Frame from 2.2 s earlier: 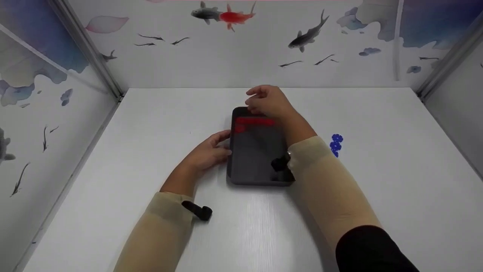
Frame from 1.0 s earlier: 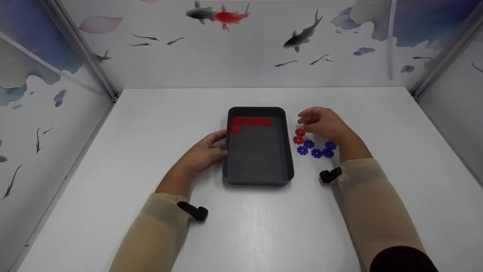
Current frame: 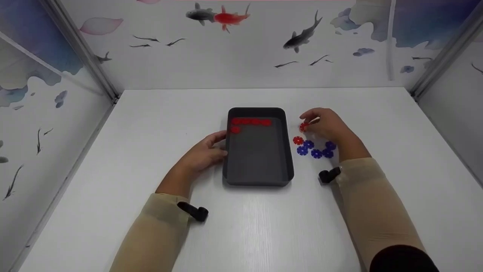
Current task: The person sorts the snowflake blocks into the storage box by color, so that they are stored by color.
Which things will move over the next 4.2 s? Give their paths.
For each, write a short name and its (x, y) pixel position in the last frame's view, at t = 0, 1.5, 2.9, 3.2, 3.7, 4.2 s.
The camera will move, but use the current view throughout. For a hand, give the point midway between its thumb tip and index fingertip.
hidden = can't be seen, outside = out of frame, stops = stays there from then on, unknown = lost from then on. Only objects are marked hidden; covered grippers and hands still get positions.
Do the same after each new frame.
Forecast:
red snowflake block: (304, 127) (247, 117) (246, 129) stops
right hand: (305, 126) (250, 111) (250, 110) (260, 102) (295, 111) (300, 121)

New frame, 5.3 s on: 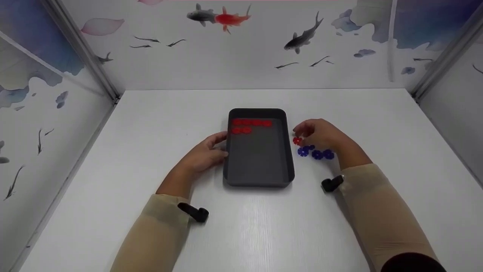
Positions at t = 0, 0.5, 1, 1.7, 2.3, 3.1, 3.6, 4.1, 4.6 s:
red snowflake block: (297, 141) (300, 138) (286, 122) (258, 119) (257, 129) stops
right hand: (299, 139) (301, 135) (291, 118) (262, 115) (261, 123) (263, 111) (290, 112) (326, 119) (335, 132)

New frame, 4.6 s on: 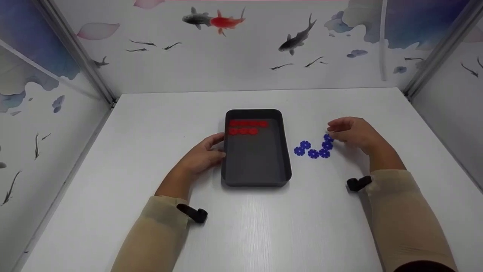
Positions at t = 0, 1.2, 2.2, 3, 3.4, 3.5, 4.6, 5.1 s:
blue snowflake block: (328, 138) (334, 135) (306, 123) (236, 121) (234, 129) (234, 133) (232, 144) (232, 144)
right hand: (330, 131) (335, 136) (311, 120) (241, 117) (238, 126) (239, 129) (236, 124) (274, 115)

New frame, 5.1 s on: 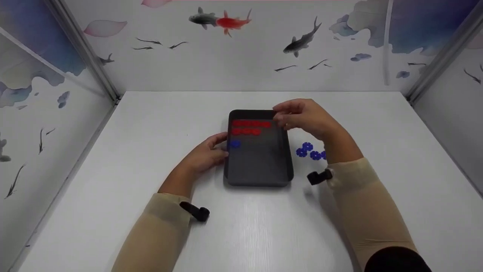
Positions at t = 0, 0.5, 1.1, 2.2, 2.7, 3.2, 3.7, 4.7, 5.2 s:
blue snowflake block: (330, 148) (330, 148) (330, 148) (333, 144) (328, 139) (304, 128) (264, 119) (247, 142) (246, 143)
right hand: (278, 116) (324, 125) (331, 142) (333, 145) (330, 136) (307, 124) (267, 114) (252, 135) (252, 130)

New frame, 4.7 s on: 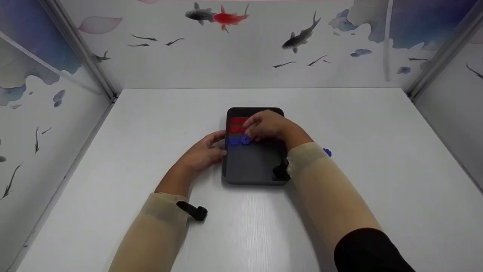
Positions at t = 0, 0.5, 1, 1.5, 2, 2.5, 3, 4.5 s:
blue snowflake block: (328, 152) (328, 152) (328, 152) (328, 152) (328, 152) (328, 152) (326, 152) (283, 133)
right hand: (250, 133) (250, 128) (270, 117) (301, 125) (322, 138) (327, 148) (328, 150) (286, 126)

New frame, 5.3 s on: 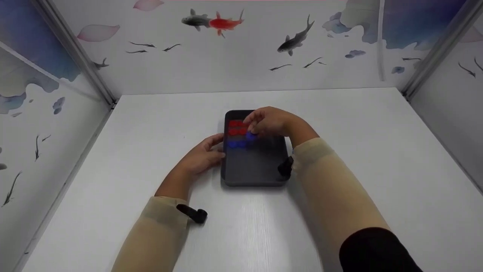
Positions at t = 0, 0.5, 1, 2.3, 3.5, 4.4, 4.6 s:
right hand: (252, 129) (253, 133) (253, 129) (306, 129) (313, 151) stops

